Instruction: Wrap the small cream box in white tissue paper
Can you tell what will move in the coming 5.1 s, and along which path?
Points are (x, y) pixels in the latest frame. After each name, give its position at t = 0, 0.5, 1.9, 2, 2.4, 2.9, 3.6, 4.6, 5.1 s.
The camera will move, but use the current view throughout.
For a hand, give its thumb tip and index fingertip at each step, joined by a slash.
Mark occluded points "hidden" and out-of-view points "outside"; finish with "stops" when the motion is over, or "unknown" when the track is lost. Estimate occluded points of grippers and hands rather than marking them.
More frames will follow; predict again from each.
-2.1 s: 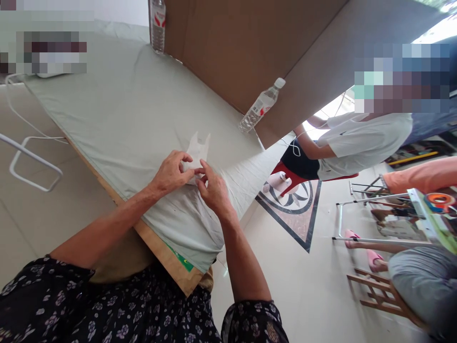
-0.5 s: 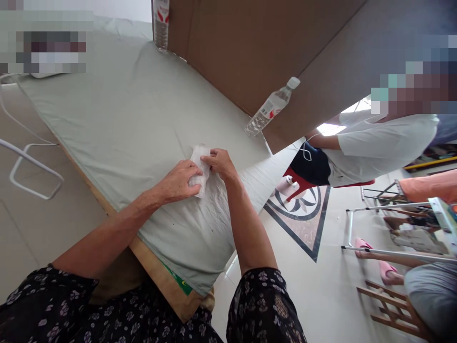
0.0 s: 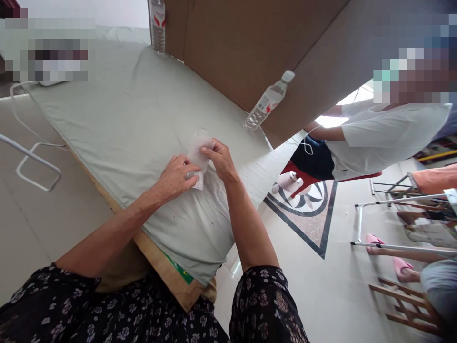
white tissue paper: (199, 155) (195, 183) (192, 175) (192, 172) (192, 170) (191, 169) (193, 169) (191, 174) (189, 175)
left hand: (195, 176)/(199, 170) (192, 178)/(191, 170) (195, 172)/(193, 166) (196, 173)/(195, 160) (195, 175)/(192, 155) (195, 171)/(193, 155) (194, 172)/(191, 154) (194, 171)/(193, 156) (190, 162)/(192, 156)
right hand: (200, 148)/(204, 151) (199, 183)/(193, 181) (194, 166)/(196, 170) (196, 165)/(196, 165) (194, 175)/(196, 164) (189, 176)/(193, 171) (191, 172)/(204, 153) (193, 160)/(193, 160) (193, 171)/(190, 171)

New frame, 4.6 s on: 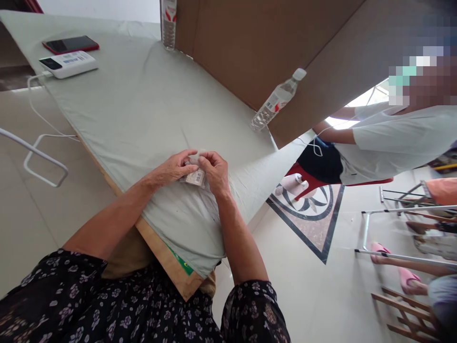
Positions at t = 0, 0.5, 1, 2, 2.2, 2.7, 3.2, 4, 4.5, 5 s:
small cream box: (195, 176) (193, 174) (193, 171) (195, 171) (196, 171) (194, 171) (194, 171) (193, 166) (194, 167) (196, 179)
left hand: (199, 167)/(199, 153) (196, 159)/(197, 153) (193, 159)/(196, 155) (194, 167)/(195, 154) (194, 170)/(196, 154) (191, 165)/(192, 151) (186, 172)/(192, 148) (190, 176)/(196, 147) (199, 172)/(197, 148) (201, 175)/(200, 150)
right hand: (199, 156)/(198, 157) (198, 167)/(195, 168) (196, 180)/(193, 172) (196, 180)/(200, 165) (195, 180)/(199, 164) (189, 181)/(193, 165) (199, 179)/(208, 162) (200, 169)/(197, 167) (203, 155)/(199, 156) (212, 129)/(209, 133)

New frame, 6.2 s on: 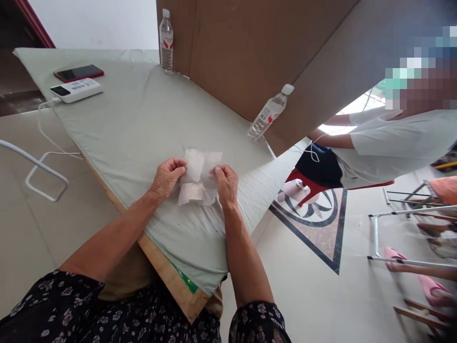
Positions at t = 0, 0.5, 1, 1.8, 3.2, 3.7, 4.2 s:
white tissue paper: (199, 175) (202, 176) (206, 178) (205, 167) (200, 178) (196, 175) (196, 176)
small cream box: (193, 192) (193, 192) (193, 192) (193, 192) (247, 175) stops
left hand: (186, 168)/(185, 164) (191, 175)/(186, 173) (189, 179)/(185, 180) (180, 158)/(183, 147) (187, 191)/(190, 168) (189, 195)/(190, 166) (185, 185)/(188, 165)
right hand: (217, 167)/(212, 172) (216, 164)/(213, 169) (219, 165)/(215, 168) (221, 161)/(222, 156) (237, 177)/(243, 164) (202, 186)/(205, 173) (243, 178)/(257, 169)

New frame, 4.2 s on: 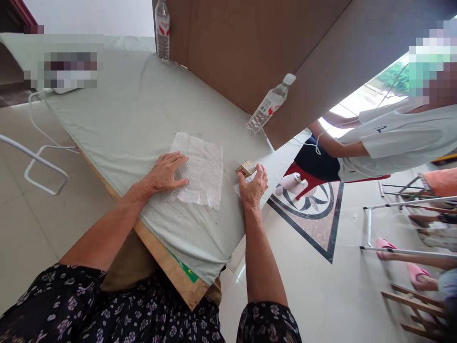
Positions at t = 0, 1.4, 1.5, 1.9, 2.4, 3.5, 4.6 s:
white tissue paper: (198, 170) (198, 170) (198, 170) (198, 170) (198, 170) (197, 156) (201, 160)
small cream box: (247, 169) (245, 169) (245, 170) (194, 171) (194, 171) (194, 170) (197, 177)
left hand: (185, 179)/(188, 159) (178, 176)/(186, 158) (178, 178)/(187, 159) (179, 179)/(187, 159) (178, 179)/(187, 159) (188, 166)/(184, 167) (195, 172)/(190, 167)
right hand: (243, 172)/(258, 162) (241, 170)/(250, 159) (239, 170)/(245, 160) (192, 176)/(192, 160) (192, 177)/(192, 161) (200, 166)/(200, 169) (201, 170)/(202, 175)

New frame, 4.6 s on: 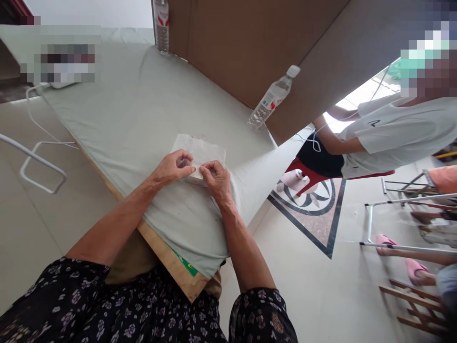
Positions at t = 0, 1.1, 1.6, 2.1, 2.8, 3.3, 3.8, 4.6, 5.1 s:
white tissue paper: (199, 155) (201, 158) (199, 158) (196, 160) (199, 159) (203, 158) (211, 159) (215, 166) (211, 161)
left hand: (194, 168)/(190, 163) (194, 167)/(192, 162) (175, 166)/(177, 157) (178, 166)/(170, 166) (176, 167)/(168, 171) (181, 163)/(178, 166) (189, 164)/(185, 163) (195, 171)/(197, 166) (196, 173)/(199, 170)
right hand: (201, 166)/(201, 171) (195, 176)/(192, 174) (190, 176)/(189, 173) (190, 175)/(189, 172) (190, 175)/(189, 172) (190, 175)/(189, 173) (189, 177)/(190, 168) (225, 179)/(230, 173) (209, 170)/(225, 157)

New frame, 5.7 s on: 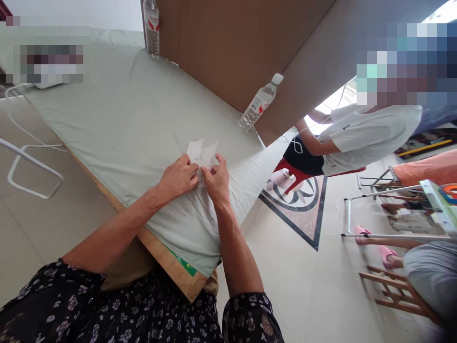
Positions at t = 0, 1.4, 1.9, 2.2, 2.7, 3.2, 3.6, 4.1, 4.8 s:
white tissue paper: (201, 156) (198, 160) (198, 159) (198, 160) (198, 157) (194, 176) (196, 173) (194, 170) (191, 171)
left hand: (194, 174)/(196, 173) (194, 174)/(195, 168) (193, 175)/(199, 166) (193, 176)/(199, 167) (194, 176)/(197, 168) (193, 177)/(193, 161) (191, 173)/(194, 167) (193, 173)/(196, 157) (194, 170)/(196, 161)
right hand: (202, 166)/(213, 153) (208, 168)/(205, 151) (206, 161)/(205, 151) (201, 152)/(205, 153) (197, 149)/(199, 150) (196, 177)/(193, 175) (195, 176)/(193, 170) (200, 168)/(197, 167) (194, 170)/(194, 166)

